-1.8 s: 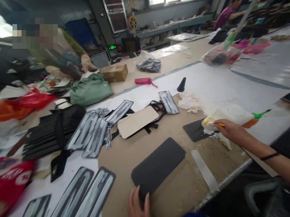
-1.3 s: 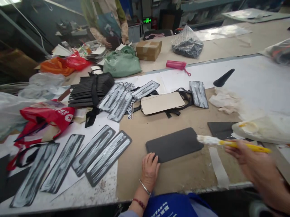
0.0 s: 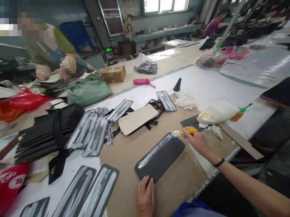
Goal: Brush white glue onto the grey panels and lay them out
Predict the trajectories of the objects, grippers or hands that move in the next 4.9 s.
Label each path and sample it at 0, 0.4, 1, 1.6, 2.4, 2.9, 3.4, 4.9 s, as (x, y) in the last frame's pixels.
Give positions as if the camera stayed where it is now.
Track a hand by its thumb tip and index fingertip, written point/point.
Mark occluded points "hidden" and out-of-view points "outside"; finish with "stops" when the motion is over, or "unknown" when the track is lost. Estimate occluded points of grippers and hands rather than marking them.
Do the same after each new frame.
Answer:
yellow-handled glue brush: (184, 132) (157, 163) (146, 190) (164, 170) (188, 162) (218, 115) (213, 119) (163, 160)
left hand: (150, 186)/(153, 179) (150, 188)/(153, 180) (149, 191)/(149, 185) (148, 191)/(149, 187) (150, 191)/(150, 187) unknown
right hand: (183, 130)/(182, 131) (157, 166)/(153, 167) (151, 193)/(143, 197) (164, 167)/(165, 166) (189, 163)/(183, 159) (218, 114)/(216, 115) (214, 120)/(214, 120) (162, 158)/(164, 156)

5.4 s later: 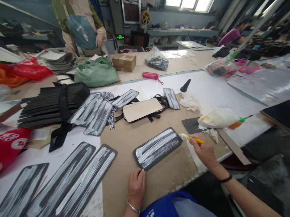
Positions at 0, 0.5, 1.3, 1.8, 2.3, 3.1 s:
yellow-handled glue brush: (193, 139) (169, 164) (159, 165) (185, 136) (181, 138) (181, 149)
left hand: (143, 174)/(144, 171) (142, 175)/(144, 171) (141, 173)/(144, 171) (145, 172)/(143, 169) (144, 169)/(139, 164) (141, 170)/(140, 162)
right hand: (191, 139)/(189, 138) (169, 169)/(164, 165) (163, 163)/(160, 162) (184, 138)/(181, 135) (181, 140)/(176, 138) (183, 154)/(176, 151)

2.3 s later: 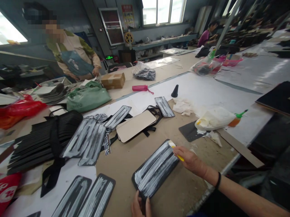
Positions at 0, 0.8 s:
yellow-handled glue brush: (177, 153) (180, 164)
right hand: (178, 155)/(172, 153) (184, 171)/(176, 168)

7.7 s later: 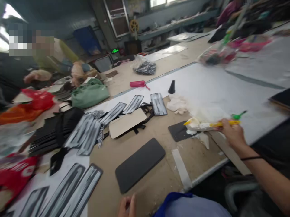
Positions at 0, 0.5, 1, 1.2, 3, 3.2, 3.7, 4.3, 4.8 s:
yellow-handled glue brush: (215, 125) (221, 127) (181, 144) (139, 159) (196, 137) (189, 138) (170, 147) (138, 175) (143, 171)
right hand: (225, 120)/(223, 123) (224, 118)/(222, 124) (184, 141)/(181, 144) (137, 155)/(143, 153) (194, 137)/(192, 136) (189, 139)/(187, 137) (169, 147)/(172, 145) (136, 175)/(141, 172) (141, 168)/(147, 166)

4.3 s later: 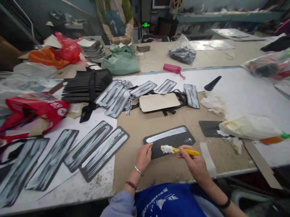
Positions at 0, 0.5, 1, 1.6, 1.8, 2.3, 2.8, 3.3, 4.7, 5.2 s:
yellow-handled glue brush: (179, 151) (178, 149) (215, 141) (159, 147) (178, 140) (185, 145) (189, 143) (170, 164) (215, 139) (217, 146)
grey rounded panel: (169, 141) (169, 141) (169, 141) (169, 141) (169, 141) (169, 141) (169, 141) (169, 141) hidden (165, 103)
left hand: (150, 149)/(154, 145) (149, 144)/(151, 145) (150, 147)/(152, 146) (148, 162)/(152, 157) (149, 162)/(152, 157) (151, 161)/(150, 156) (146, 160)/(147, 154) (148, 159)/(148, 154) unknown
right hand: (181, 150)/(179, 149) (180, 146)/(180, 146) (216, 138)/(214, 139) (161, 143)/(161, 145) (177, 138)/(177, 139) (187, 147)/(182, 146) (189, 145)/(183, 143) (172, 167)/(165, 166) (215, 139)/(210, 139) (216, 146)/(211, 143)

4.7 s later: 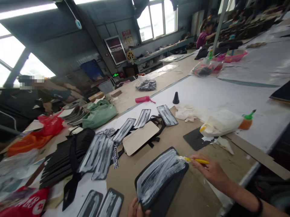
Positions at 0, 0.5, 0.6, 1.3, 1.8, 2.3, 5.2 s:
yellow-handled glue brush: (193, 160) (202, 163) (201, 163) (198, 164) (168, 150) (153, 150) (199, 91)
grey rounded panel: hidden (143, 138) (142, 137) (145, 137) (152, 144) (157, 152) (187, 105)
right hand: (192, 161)/(190, 160) (201, 165)/(197, 162) unknown

